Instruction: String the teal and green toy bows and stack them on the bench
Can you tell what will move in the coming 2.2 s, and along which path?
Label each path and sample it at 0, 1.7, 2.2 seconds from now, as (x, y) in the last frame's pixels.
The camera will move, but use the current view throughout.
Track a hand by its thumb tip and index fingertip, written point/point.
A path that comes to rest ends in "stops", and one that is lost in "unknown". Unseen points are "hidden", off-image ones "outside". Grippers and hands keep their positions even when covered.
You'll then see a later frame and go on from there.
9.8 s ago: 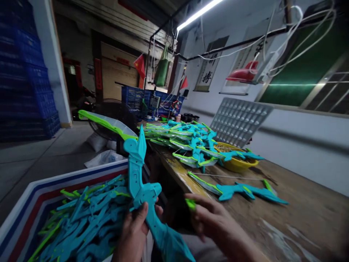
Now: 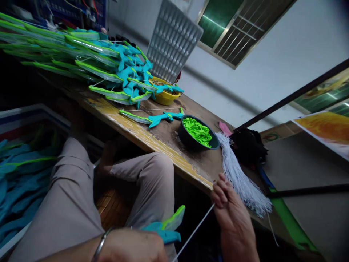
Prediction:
teal and green toy bow: hidden (71, 245) (111, 225)
white bow string: (194, 232) (222, 239) (198, 212)
right hand: (222, 178)/(220, 177) (274, 191)/(272, 189) (203, 179)/(199, 180)

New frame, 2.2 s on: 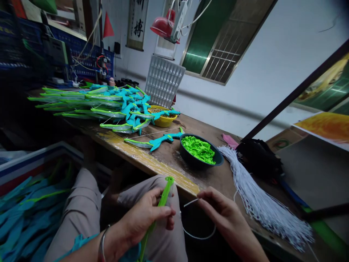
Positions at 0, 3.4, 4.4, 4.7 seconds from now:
teal and green toy bow: (115, 252) outside outside outside
white bow string: (198, 237) outside outside outside
left hand: (175, 213)/(172, 197) outside outside outside
right hand: (199, 199)/(197, 201) outside outside outside

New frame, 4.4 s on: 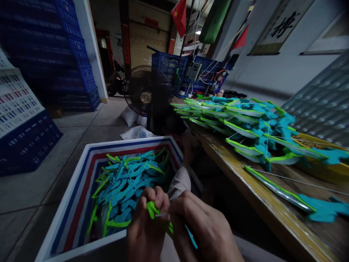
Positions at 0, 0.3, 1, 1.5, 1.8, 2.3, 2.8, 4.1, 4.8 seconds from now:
teal and green toy bow: (183, 234) (188, 240) (191, 244) (178, 247) (175, 251) (180, 245) (188, 250) (195, 260) outside
white bow string: (160, 216) (160, 217) (162, 221) (161, 209) (167, 201) (188, 197) (200, 234) (203, 246) (204, 227)
left hand: (146, 196)/(150, 203) (147, 202)/(150, 208) (149, 201)/(152, 211) (159, 194)/(166, 199) (166, 192)/(170, 199) (179, 195)/(181, 199) (189, 206)/(188, 215) (191, 215)/(192, 222) unknown
right hand: (173, 216)/(172, 228) (172, 219)/(171, 228) (174, 224)/(170, 231) (174, 210)/(170, 224) (172, 206)/(167, 212) (197, 169)/(197, 174) (192, 207)/(195, 210) (203, 220)/(195, 221) (204, 223)/(197, 213)

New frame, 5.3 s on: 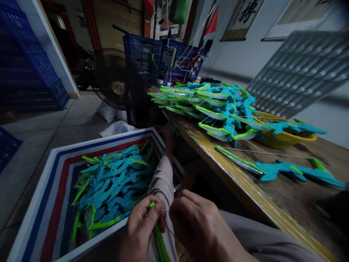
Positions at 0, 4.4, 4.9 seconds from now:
teal and green toy bow: (162, 249) (285, 162) (285, 162)
teal and green toy bow: hidden (179, 205) (180, 233)
left hand: (160, 201)/(161, 216) (196, 212)/(198, 194) unknown

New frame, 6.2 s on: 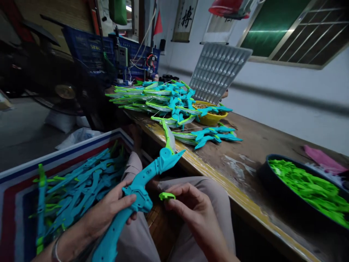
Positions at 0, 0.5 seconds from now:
teal and green toy bow: (137, 195) (147, 191)
small green plastic clip: (167, 196) (154, 193)
left hand: (139, 192)/(136, 182) (148, 188)/(147, 175)
right hand: (170, 201)/(173, 197) (162, 208)/(156, 207)

